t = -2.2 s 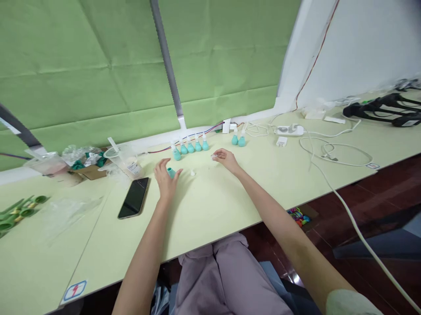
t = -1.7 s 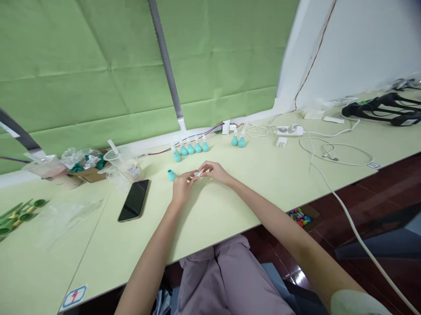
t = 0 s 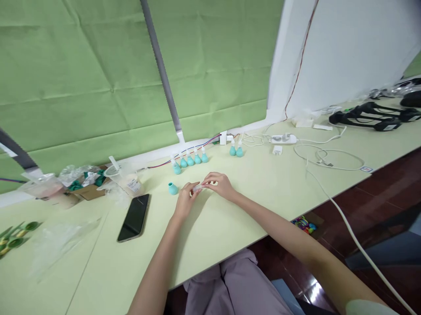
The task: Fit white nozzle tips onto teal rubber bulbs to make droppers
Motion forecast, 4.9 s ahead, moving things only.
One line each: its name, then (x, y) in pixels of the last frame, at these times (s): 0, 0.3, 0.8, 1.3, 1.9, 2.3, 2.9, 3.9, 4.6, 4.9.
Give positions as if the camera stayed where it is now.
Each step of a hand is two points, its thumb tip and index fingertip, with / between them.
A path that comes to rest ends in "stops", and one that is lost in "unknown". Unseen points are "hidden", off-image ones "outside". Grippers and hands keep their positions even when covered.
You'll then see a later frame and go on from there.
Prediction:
small translucent plastic insert: (197, 188) (198, 190) (201, 190) (202, 188) (202, 188) (203, 188) (203, 188) (202, 187) (208, 182) (209, 182)
left hand: (201, 189)/(202, 184) (203, 191)/(205, 188) (203, 188)/(206, 188) (203, 187)/(206, 187) (203, 188)/(206, 187) (204, 189)/(206, 187) (203, 190)/(205, 185) (203, 188)/(204, 185) (196, 188)/(186, 176) (176, 184)/(173, 182)
right hand: (202, 187)/(201, 187) (203, 187)/(201, 189) (204, 190)/(201, 190) (203, 192)/(200, 188) (203, 192)/(200, 188) (203, 192)/(200, 187) (203, 192)/(198, 188) (203, 191)/(200, 187) (207, 181)/(205, 180) (209, 178)/(206, 180)

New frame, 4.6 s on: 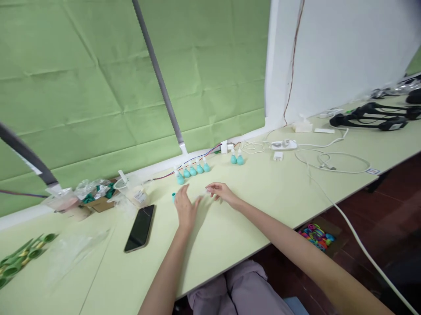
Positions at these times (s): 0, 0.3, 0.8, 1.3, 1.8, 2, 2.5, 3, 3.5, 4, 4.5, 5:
teal rubber bulb: (174, 198) (176, 198) (198, 199) (202, 201) (205, 203) (205, 203) (205, 202) (204, 200) (177, 195) (173, 195) stops
small translucent plastic insert: (209, 190) (209, 190) (205, 193) (206, 198) (208, 201) (209, 201) (209, 199) (207, 199) (173, 191) (172, 191) stops
left hand: (197, 196)/(187, 185) (179, 193)/(176, 192) (205, 198)/(205, 197) (205, 202)/(203, 200) (209, 205)/(204, 204) (210, 206)/(204, 205) (210, 205)/(207, 195) (209, 201)/(205, 185) (179, 192)/(168, 184) (179, 194)/(175, 191) (197, 199)/(197, 188) (197, 196)/(195, 195)
right hand: (207, 189)/(206, 189) (209, 186)/(206, 188) (207, 194)/(204, 190) (206, 198)/(205, 200) (209, 201)/(208, 203) (210, 202)/(209, 205) (208, 200)/(207, 201) (205, 198)/(204, 200) (212, 189)/(209, 187) (212, 191)/(210, 189) (206, 193)/(205, 192) (201, 195)/(200, 195)

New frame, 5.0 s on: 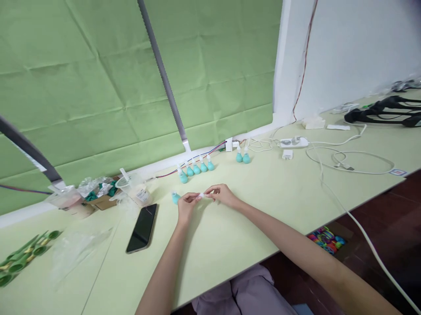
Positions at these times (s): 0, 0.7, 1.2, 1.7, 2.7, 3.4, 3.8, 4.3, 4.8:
white nozzle tip: (201, 196) (203, 194) (201, 195) (203, 195) (204, 196) (207, 200) (209, 201) (203, 193) (208, 187)
left hand: (201, 196)/(199, 195) (204, 197)/(201, 193) (204, 197)/(201, 193) (205, 197)/(201, 195) (207, 198)/(203, 196) (209, 201)/(207, 201) (209, 201)/(210, 202) (203, 194)/(203, 194) (179, 192)/(169, 188)
right hand: (206, 196)/(205, 195) (205, 195)/(205, 193) (205, 196)/(206, 194) (205, 193)/(206, 193) (206, 196)/(207, 195) (209, 200)/(211, 200) (210, 199)/(213, 200) (206, 194)/(203, 190) (210, 186)/(208, 184)

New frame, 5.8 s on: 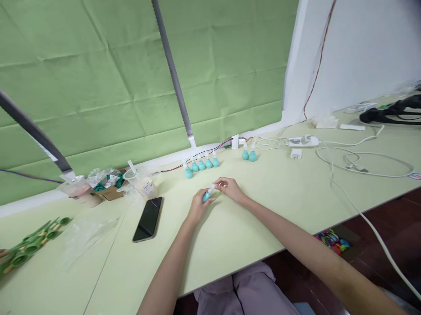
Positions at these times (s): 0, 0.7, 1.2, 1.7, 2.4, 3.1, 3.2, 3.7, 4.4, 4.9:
teal rubber bulb: (206, 198) (211, 201) (208, 191) (210, 189) (217, 183) (201, 172) (199, 171) (192, 172) stops
white nozzle tip: (212, 190) (216, 196) (211, 183) (204, 180) (217, 173) (200, 163) (199, 162) (191, 164) stops
teal rubber bulb: (253, 157) (253, 157) (253, 157) (253, 157) (253, 157) (253, 157) (253, 157) (253, 157) (249, 157) (197, 192)
white nozzle tip: (253, 147) (253, 147) (253, 147) (253, 147) (253, 147) (253, 147) (253, 147) (253, 147) (250, 147) (206, 188)
left hand: (213, 196)/(212, 191) (215, 202)/(216, 198) (212, 192)/(209, 182) unknown
right hand: (214, 187)/(213, 186) (217, 197)/(221, 196) (212, 191)/(212, 180) (209, 199)/(204, 186) (216, 188)/(217, 180) (204, 175)/(204, 170) (201, 173)/(200, 168) (196, 173)/(195, 166) (250, 150)/(246, 149) (205, 189)/(205, 187)

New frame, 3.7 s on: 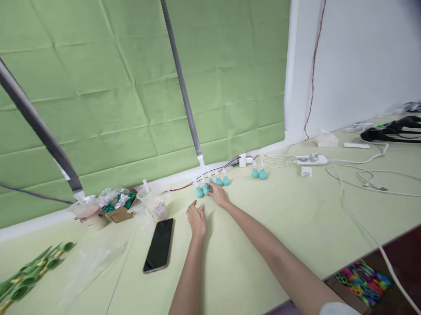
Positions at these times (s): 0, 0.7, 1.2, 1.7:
teal rubber bulb: (263, 175) (262, 175) (212, 213) (206, 215)
white nozzle tip: (262, 165) (261, 165) (222, 207) (228, 203)
left hand: (201, 205)/(197, 202) (203, 205)/(197, 201) (218, 214)/(219, 209) (214, 211)/(211, 212)
right hand: (208, 192)/(207, 184) (262, 168)/(258, 167) (222, 209)/(221, 207) (228, 203)/(229, 203)

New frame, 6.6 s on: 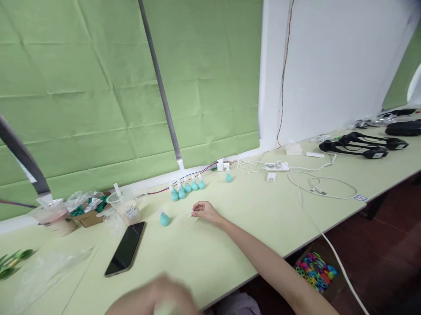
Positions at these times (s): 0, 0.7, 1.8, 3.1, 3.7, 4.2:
left hand: (181, 287)/(191, 269) (190, 218)/(194, 218) (189, 217)/(189, 225) (188, 217)/(186, 223) stops

